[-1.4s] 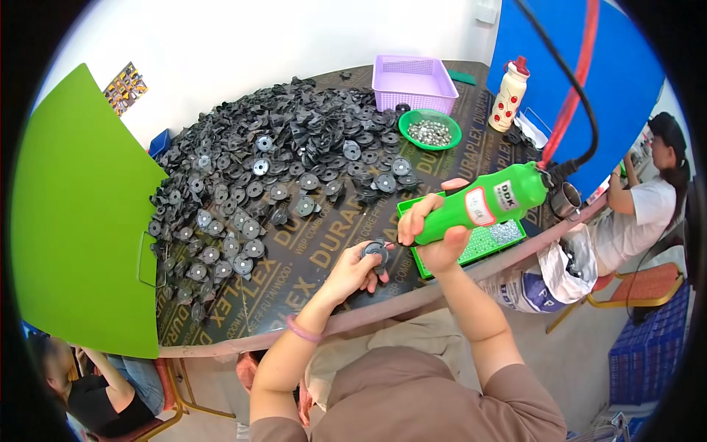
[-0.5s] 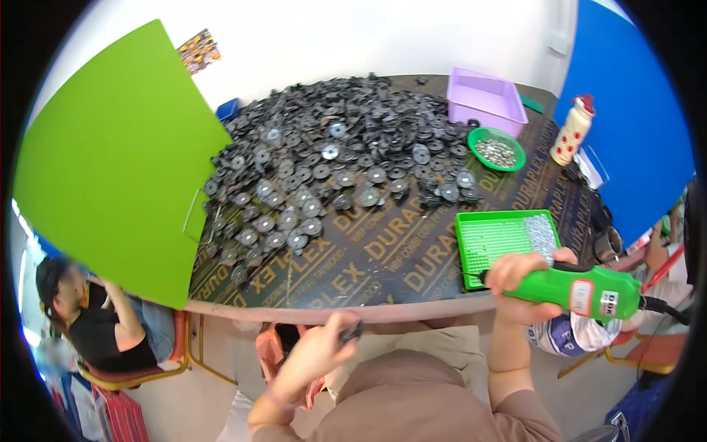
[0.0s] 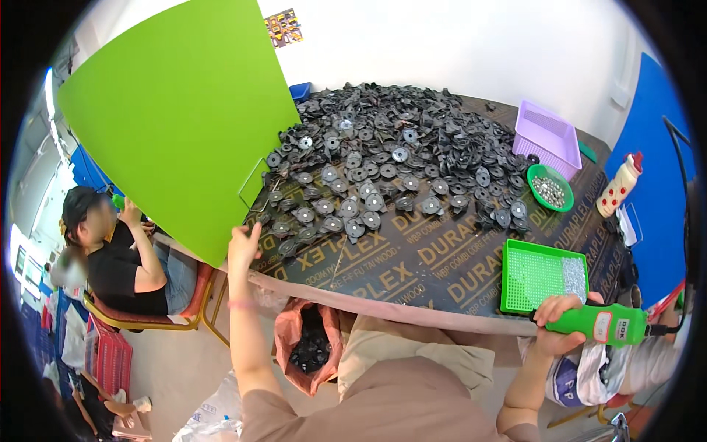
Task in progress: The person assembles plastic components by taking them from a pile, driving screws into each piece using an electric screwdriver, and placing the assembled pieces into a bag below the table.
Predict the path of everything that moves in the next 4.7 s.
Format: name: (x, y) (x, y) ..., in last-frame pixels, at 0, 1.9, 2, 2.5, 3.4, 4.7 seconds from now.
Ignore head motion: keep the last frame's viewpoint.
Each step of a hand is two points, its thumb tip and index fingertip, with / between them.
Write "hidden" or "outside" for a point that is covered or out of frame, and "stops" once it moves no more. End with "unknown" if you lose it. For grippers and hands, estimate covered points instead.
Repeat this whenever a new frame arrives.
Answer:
green electric screwdriver: (591, 323) (582, 263) (587, 267) (572, 265) (566, 257) (565, 262)
left hand: (256, 224)/(247, 232) (479, 261)/(485, 256) (482, 264)/(487, 260) (487, 272)/(491, 270) (487, 261)/(490, 258) (487, 271)/(490, 270)
right hand: (583, 343)/(591, 289) (568, 274)/(569, 243) (576, 278)/(575, 245) (559, 280)/(558, 241) (552, 267)/(555, 237) (549, 277)/(551, 234)

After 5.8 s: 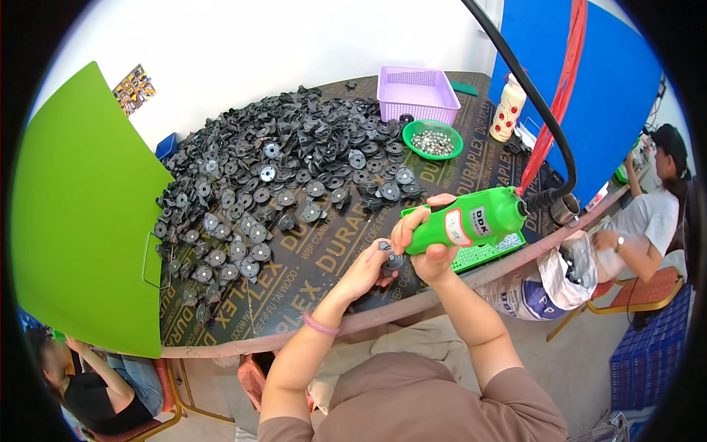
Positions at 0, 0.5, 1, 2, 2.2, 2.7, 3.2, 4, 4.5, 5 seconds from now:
green electric screwdriver: (457, 223) (471, 221) (468, 218) (454, 232) (492, 224) (475, 205) (475, 203) (471, 222) (457, 223) (447, 231)
black round plastic component: (391, 257) (392, 258) (392, 259) (391, 258) (378, 243) (382, 251) (380, 247) (383, 249) stops
left hand: (386, 253)/(397, 251) (387, 254)/(398, 248) (387, 255)/(398, 249) (394, 257)/(396, 250) (382, 245)/(386, 234) (379, 247)/(390, 236) (370, 229)/(386, 232) (373, 232)/(389, 234) stops
right hand: (438, 253)/(429, 201) (455, 247)/(441, 195) (454, 246)/(440, 195) (431, 259)/(425, 209) (475, 247)/(462, 192) (460, 224)/(455, 190) (464, 223)/(458, 189) (458, 252)/(439, 199) (439, 256)/(426, 201) (433, 260)/(420, 209)

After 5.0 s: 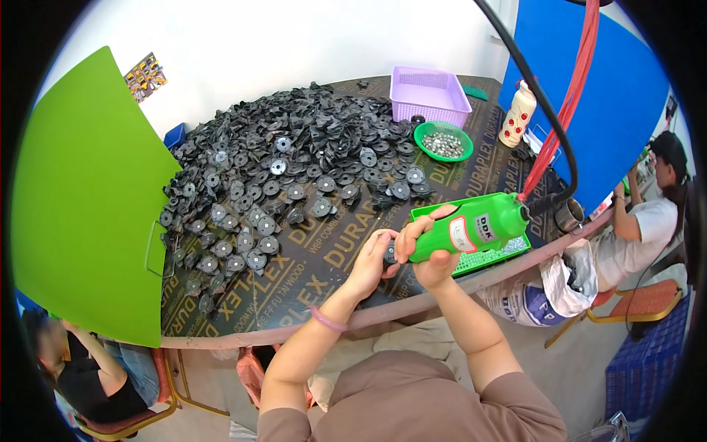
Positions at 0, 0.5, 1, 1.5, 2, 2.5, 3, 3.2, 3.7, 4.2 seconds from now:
green electric screwdriver: (460, 231) (547, 257) (532, 237) (540, 239) (581, 268) (623, 371) (537, 215) (515, 218) (508, 222) (503, 221)
black round plastic component: hidden hidden hidden (183, 250) (177, 299) (213, 379) (377, 249) (405, 220) (404, 242) (407, 243)
left hand: (384, 233)/(397, 235) (341, 329)/(347, 321) (173, 294)/(177, 298) (187, 252)/(176, 253) (179, 303)/(173, 297) (213, 374)/(208, 362) (382, 247)/(390, 239) (410, 218)/(417, 215) (406, 235)/(411, 240) (409, 240)/(415, 241)
right hand: (445, 258)/(433, 209) (547, 278)/(537, 211) (525, 255)/(526, 209) (531, 256)/(531, 212) (573, 289)/(576, 233) (604, 391)/(627, 321) (532, 233)/(519, 193) (502, 236)/(496, 200) (495, 242)/(492, 207) (491, 239)/(487, 205)

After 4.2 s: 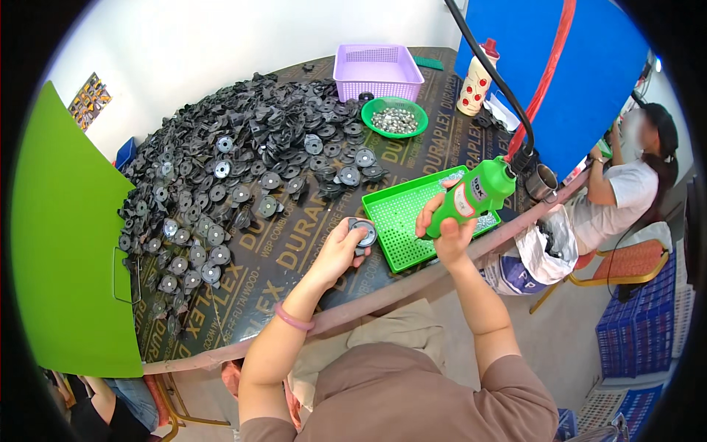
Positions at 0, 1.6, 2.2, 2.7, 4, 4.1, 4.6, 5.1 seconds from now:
green electric screwdriver: (465, 200) hidden (473, 188) (455, 189) (460, 193) (460, 192) (461, 190) (475, 185)
black round plastic component: (362, 232) (364, 232) (368, 232) (369, 237) (370, 240) stops
left hand: (364, 229)/(372, 229) (368, 229)/(367, 229) (371, 234)/(376, 231) (373, 238)/(374, 237) (364, 225)/(374, 237) (364, 225)/(375, 237) (366, 225)/(375, 238) (365, 221)/(382, 243)

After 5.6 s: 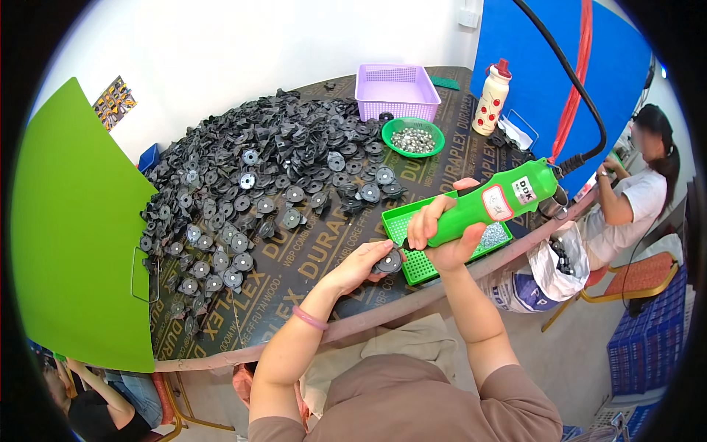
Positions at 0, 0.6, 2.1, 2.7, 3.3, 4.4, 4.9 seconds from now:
green electric screwdriver: (489, 204) (498, 209) (475, 223) (453, 215) (458, 204) (443, 214) (428, 219)
black round plastic component: (389, 261) (389, 258) (389, 257) (390, 265) (365, 240) (376, 247) (373, 249)
left hand: (389, 240)/(400, 260) (391, 240)/(401, 257) (381, 232)/(395, 262) (390, 243)/(391, 254) (373, 225)/(377, 232) (366, 226)/(383, 237) (366, 228)/(381, 238)
right hand: (491, 230)/(456, 184) (500, 237)/(466, 184) (463, 252)/(444, 196) (437, 248)/(421, 203) (446, 225)/(442, 189) (429, 242)/(413, 192) (407, 250)/(398, 204)

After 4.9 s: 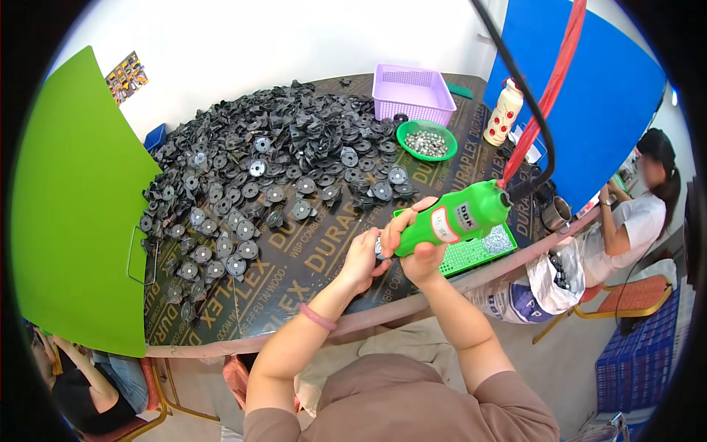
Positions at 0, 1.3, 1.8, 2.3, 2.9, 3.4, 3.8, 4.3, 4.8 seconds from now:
green electric screwdriver: (446, 221) (524, 245) (476, 202) (473, 204) (503, 205) (475, 205) (484, 207) (456, 201) (481, 202)
black round plastic component: hidden (167, 291) (350, 227) (374, 233) (388, 244) (388, 245) (375, 233) (385, 240) (387, 242)
left hand: (376, 226)/(391, 237) (171, 286)/(166, 296) (365, 226)/(362, 214) (376, 231)/(377, 219) (390, 245)/(391, 226) (391, 246)/(392, 227) (383, 235)/(379, 223) (391, 240)/(396, 234) (389, 243)/(396, 232)
right hand: (426, 249)/(417, 204) (519, 270)/(508, 208) (466, 221)/(458, 187) (461, 223)/(456, 191) (499, 227)/(477, 182) (464, 228)/(448, 188) (472, 230)/(459, 188) (442, 222)/(436, 189) (467, 223)/(454, 186)

